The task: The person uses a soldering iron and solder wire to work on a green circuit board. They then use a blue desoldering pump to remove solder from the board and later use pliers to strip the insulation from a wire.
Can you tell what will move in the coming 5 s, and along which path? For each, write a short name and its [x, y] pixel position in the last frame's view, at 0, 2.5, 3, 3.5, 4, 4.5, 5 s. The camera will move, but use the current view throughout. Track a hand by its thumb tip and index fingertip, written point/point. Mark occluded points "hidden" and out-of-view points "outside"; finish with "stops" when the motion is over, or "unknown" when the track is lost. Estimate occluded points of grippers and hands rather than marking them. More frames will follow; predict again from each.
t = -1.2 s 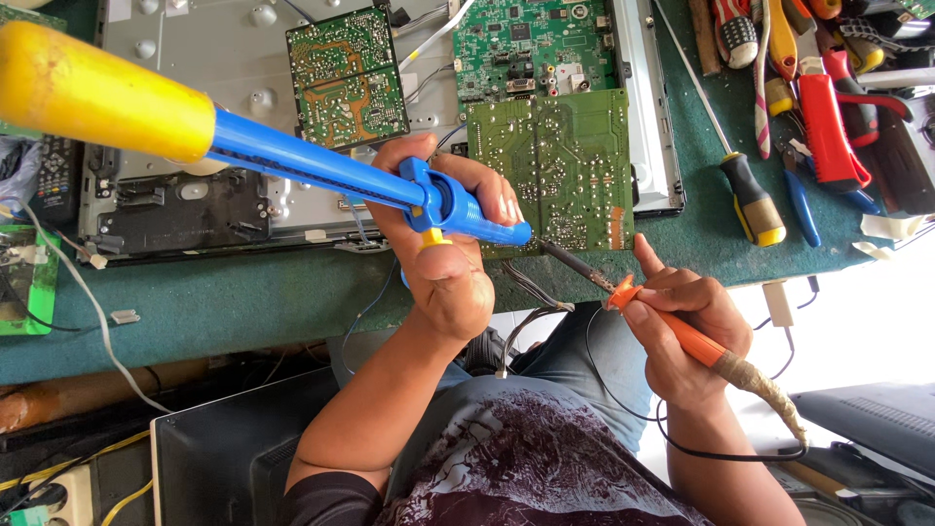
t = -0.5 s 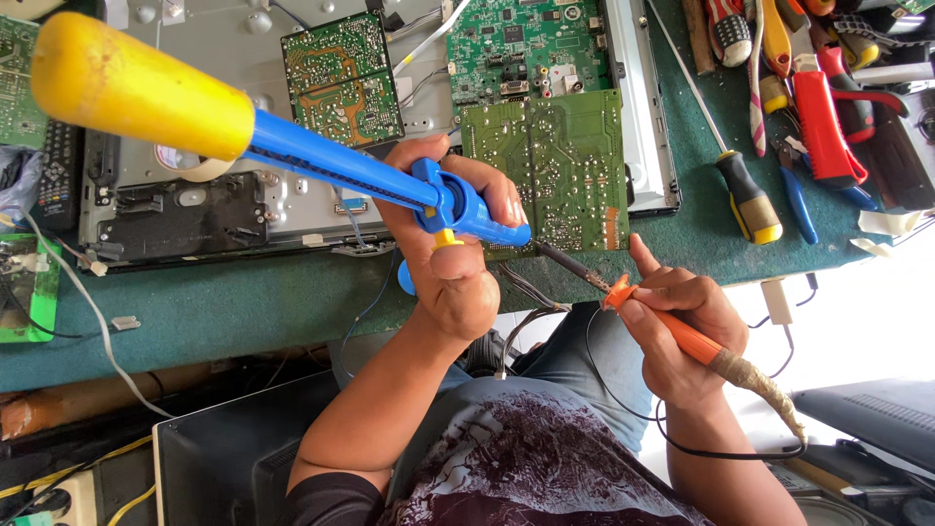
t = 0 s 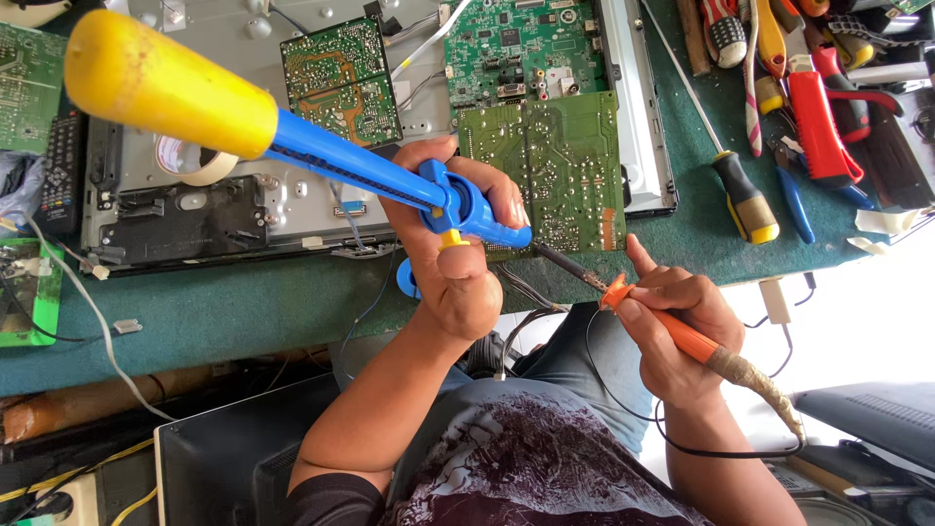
blue and yellow desoldering pump: [397, 183] [153, 297] [146, 297] [138, 298] [152, 298] stops
orange soldering iron: [672, 329] hidden outside outside hidden hidden hidden
left hand: [459, 257]/[452, 164] [197, 318]/[121, 321] unknown
right hand: [632, 308]/[644, 316] [838, 145]/[884, 85] outside outside [712, 130]/[714, 117] [591, 283]/[592, 273] [535, 276]/[532, 261]

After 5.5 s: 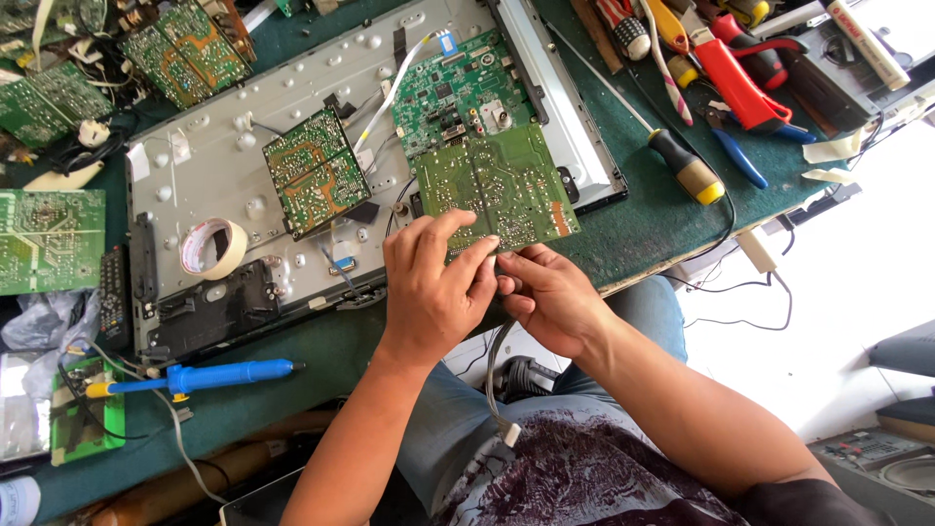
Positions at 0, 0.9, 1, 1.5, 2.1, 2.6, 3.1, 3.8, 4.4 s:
red utility knife: [730, 79] [730, 79] [730, 79] [730, 79] [730, 79] [730, 79] [567, 313] [492, 348] [513, 346]
small electronic component: hidden [522, 266] [535, 279] [523, 327] hidden hidden [464, 359] [466, 363] [472, 360]
left hand: [486, 259]/[495, 246] [485, 257]/[490, 248] [486, 257]/[491, 247] [519, 343]/[521, 323] [453, 399]/[451, 388] [441, 380]/[446, 360] [469, 374]/[467, 354] [467, 377]/[466, 367] [471, 372]/[469, 365]
right hand: [504, 265]/[504, 256] [530, 273]/[526, 268] [550, 287]/[542, 283] [536, 338]/[530, 337] [630, 275]/[619, 286] [727, 108]/[748, 75] [600, 335]/[587, 288] [505, 378]/[477, 360] [513, 370]/[485, 355]

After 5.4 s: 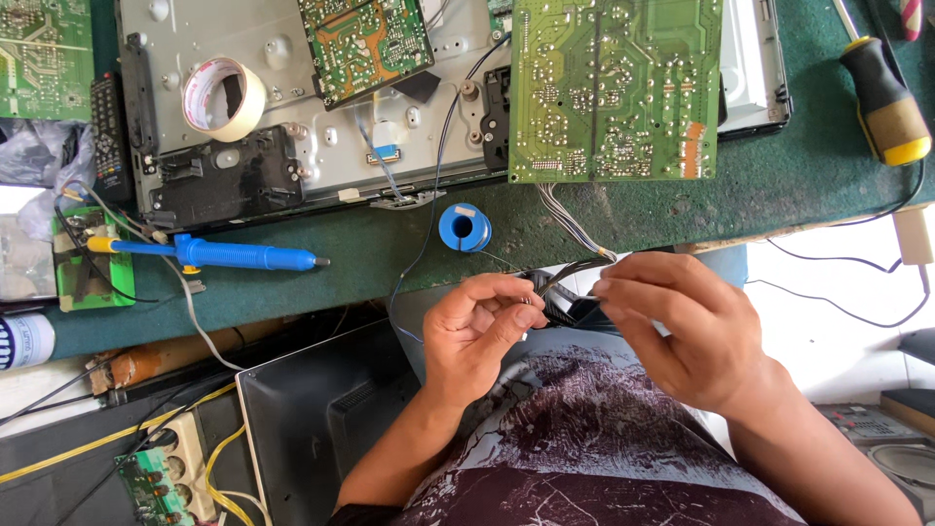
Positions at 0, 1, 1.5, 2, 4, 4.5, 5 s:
red utility knife: [614, 300] [868, 122] outside stops
right hand: [616, 313]/[605, 296] outside outside outside unknown

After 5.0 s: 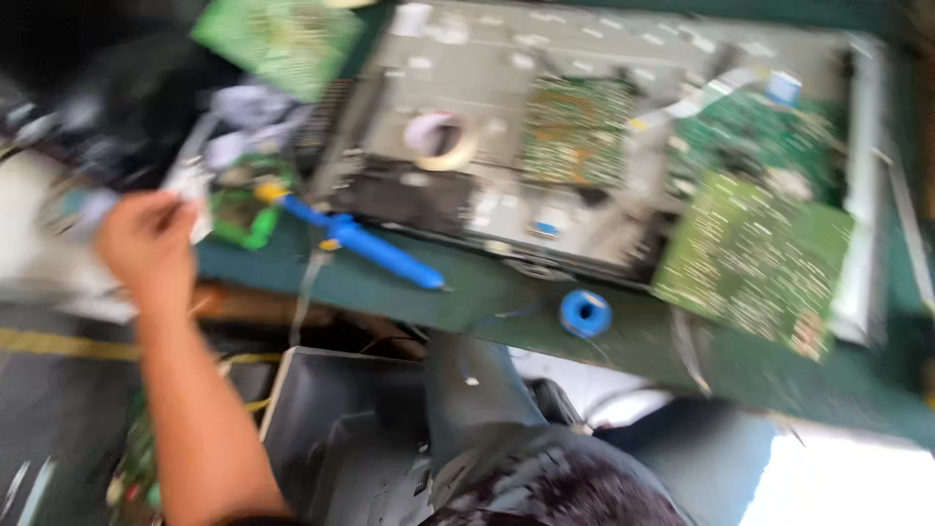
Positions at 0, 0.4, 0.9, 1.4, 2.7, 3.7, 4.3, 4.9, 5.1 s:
small electronic component: hidden [635, 419] [636, 399] [632, 402] [644, 406] [651, 405] stops
small thin metal blade: hidden [652, 415] [733, 415] [705, 417] [693, 413] [698, 410] [695, 416] stops
left hand: [194, 207]/[173, 204] [632, 432]/[623, 415] [644, 421]/[639, 397] [637, 422]/[634, 403] [646, 415]/[643, 408] [652, 419]/[647, 405] stops
right hand: [898, 421]/[894, 416] [654, 441]/[635, 406] [746, 438]/[740, 417] [719, 441]/[727, 433] [713, 429]/[705, 422] [709, 430]/[715, 421] [712, 433]/[708, 424] stops

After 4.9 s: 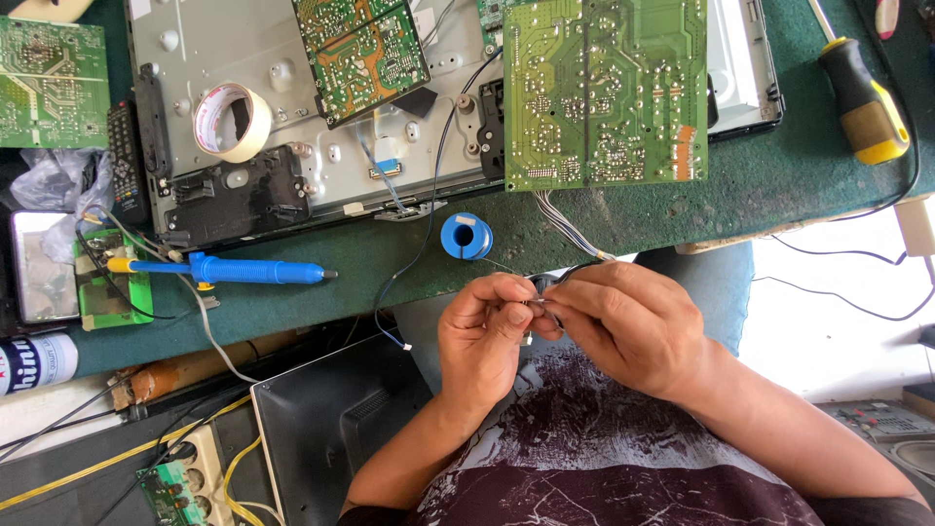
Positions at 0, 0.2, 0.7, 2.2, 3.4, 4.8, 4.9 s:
small electronic component: [529, 302] [530, 304] [534, 301] [544, 297] stops
small thin metal blade: [542, 301] [543, 305] [549, 299] [560, 298] stops
left hand: [526, 313]/[526, 305] [528, 314]/[528, 306] [535, 311]/[532, 304] [540, 304]/[539, 297] stops
right hand: [555, 312]/[551, 302] [561, 313]/[554, 306] [569, 304]/[562, 299] [573, 308]/[567, 295] [567, 308]/[567, 296] [567, 310]/[568, 298] [570, 301]/[568, 291]

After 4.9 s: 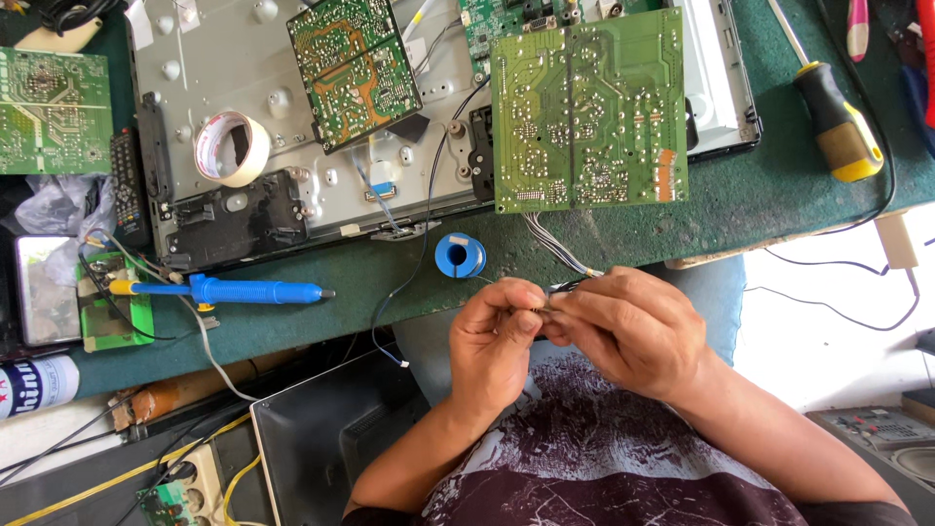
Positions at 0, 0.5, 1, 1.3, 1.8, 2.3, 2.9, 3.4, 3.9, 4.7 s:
small thin metal blade: [549, 313] [549, 316] [549, 312] [548, 307] [549, 303] [548, 309] [557, 293] [545, 304] stops

